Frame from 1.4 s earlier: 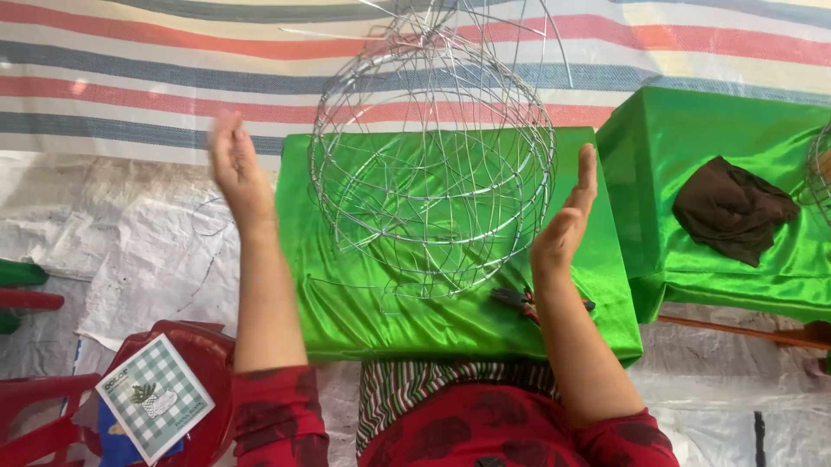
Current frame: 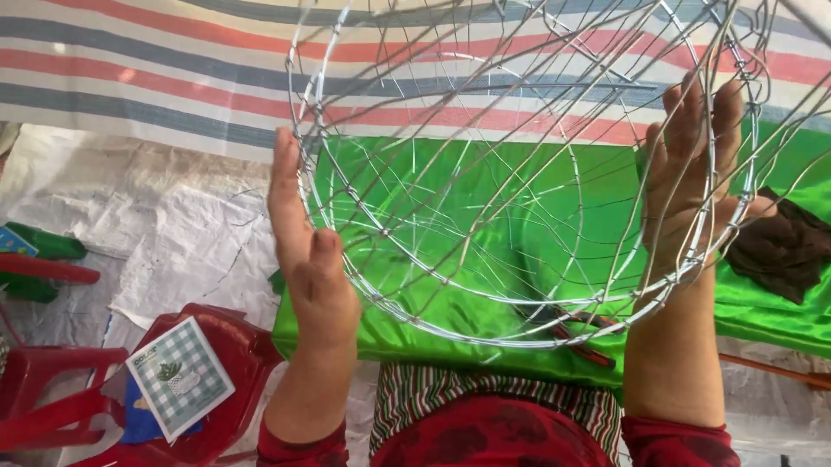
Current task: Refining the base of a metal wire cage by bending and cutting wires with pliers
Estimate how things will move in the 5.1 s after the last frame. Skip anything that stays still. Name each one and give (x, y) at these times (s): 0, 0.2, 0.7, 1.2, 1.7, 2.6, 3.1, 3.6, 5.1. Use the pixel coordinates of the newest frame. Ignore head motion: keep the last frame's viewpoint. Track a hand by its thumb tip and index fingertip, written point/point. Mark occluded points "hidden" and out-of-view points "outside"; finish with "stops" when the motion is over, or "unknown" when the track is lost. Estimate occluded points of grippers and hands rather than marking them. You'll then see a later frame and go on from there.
silver wire cage: (526, 149) (498, 182) (465, 211) (469, 214) (464, 222) (454, 162) (456, 169) (446, 169) (410, 156)
left hand: (323, 230)/(289, 151) (341, 253)/(312, 195) (345, 248)/(329, 218) (373, 181)/(370, 151) (367, 198)/(364, 153) (324, 128)/(315, 110) (347, 150)/(334, 124) (386, 248)/(362, 216) (322, 241)/(317, 202)
right hand: (768, 208)/(733, 89) (716, 211)/(662, 111) (651, 209)/(594, 153) (598, 178)/(569, 125) (616, 177)/(606, 125) (562, 348)/(580, 306) (563, 343)/(580, 304) (574, 334)/(582, 303) (499, 212)/(504, 218)

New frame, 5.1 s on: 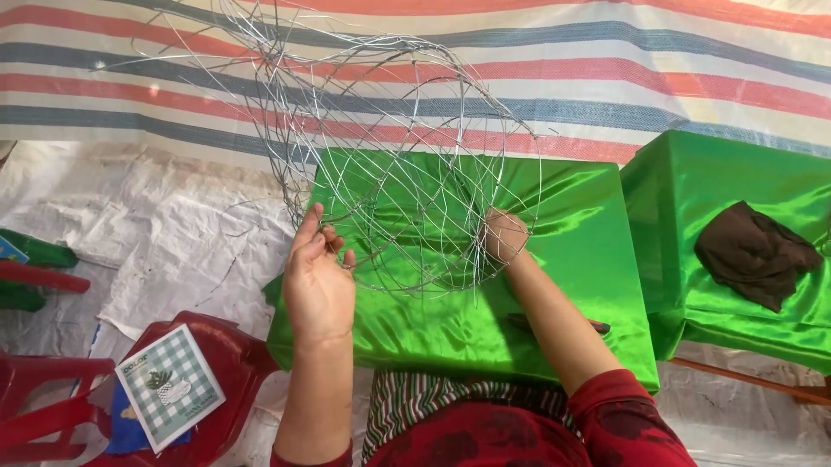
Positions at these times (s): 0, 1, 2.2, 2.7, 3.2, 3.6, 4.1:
silver wire cage: (405, 162) (454, 173) stops
thin metal wire strand: hidden (689, 221) (440, 345) (408, 298) (425, 286) (439, 278) (446, 277)
left hand: (319, 242)/(315, 206) (439, 264)/(434, 224) (426, 357)/(423, 364) (392, 309)/(397, 300) (406, 287)/(410, 275) (420, 287)/(427, 271) (432, 286)/(437, 270)
right hand: (489, 223)/(494, 228) (590, 270)/(594, 266) (454, 336)/(473, 334) (449, 322)/(450, 308) (479, 311)/(476, 306) (477, 308)/(478, 288) (499, 318)/(495, 301)

